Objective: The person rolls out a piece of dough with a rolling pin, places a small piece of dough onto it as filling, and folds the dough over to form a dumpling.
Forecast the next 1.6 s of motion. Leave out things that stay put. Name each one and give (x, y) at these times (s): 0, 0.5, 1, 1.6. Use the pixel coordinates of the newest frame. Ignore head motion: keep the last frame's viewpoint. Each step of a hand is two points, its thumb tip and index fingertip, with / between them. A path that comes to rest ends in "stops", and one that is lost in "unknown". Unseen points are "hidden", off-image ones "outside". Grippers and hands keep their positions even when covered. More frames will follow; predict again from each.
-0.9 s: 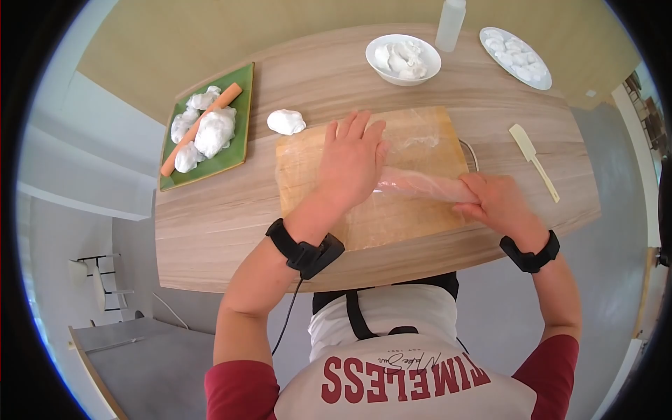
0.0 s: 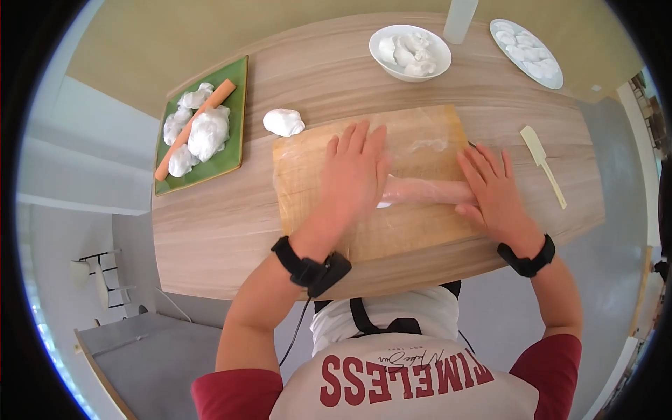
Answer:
pink plastic-wrapped rolling pin: (417, 191) (417, 189) (414, 209) (409, 193)
left hand: (382, 157)/(378, 128) (385, 158)/(379, 123) (381, 191)/(387, 168) (335, 179)/(335, 175)
right hand: (458, 205)/(465, 157) (455, 198)/(462, 155) (460, 218)/(462, 190) (482, 212)/(482, 186)

